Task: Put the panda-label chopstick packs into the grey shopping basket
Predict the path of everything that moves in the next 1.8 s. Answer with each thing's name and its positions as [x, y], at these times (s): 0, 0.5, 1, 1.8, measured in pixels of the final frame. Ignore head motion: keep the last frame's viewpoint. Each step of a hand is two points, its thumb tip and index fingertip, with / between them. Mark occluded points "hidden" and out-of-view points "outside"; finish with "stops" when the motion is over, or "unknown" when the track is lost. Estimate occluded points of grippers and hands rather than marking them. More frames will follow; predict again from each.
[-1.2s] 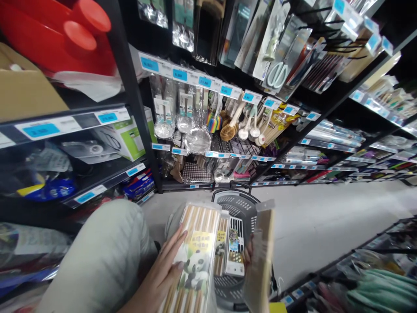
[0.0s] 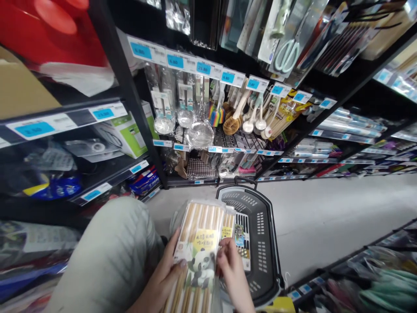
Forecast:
panda-label chopstick pack: [197, 256] [206, 260] [307, 264] hidden
stack of panda-label chopstick packs: [194, 263] [184, 261] [195, 262] [198, 259]
right hand: [219, 248]/[220, 247] [213, 257]/[217, 252] [291, 255]/[278, 253] unknown

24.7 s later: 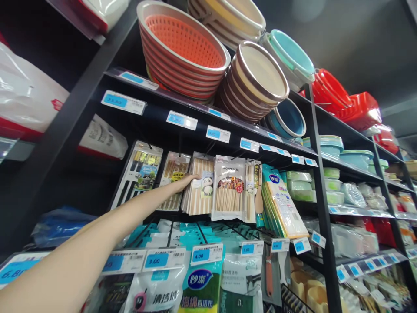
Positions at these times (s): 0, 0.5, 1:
bunch of panda-label chopstick packs: hidden [196, 182] [207, 183]

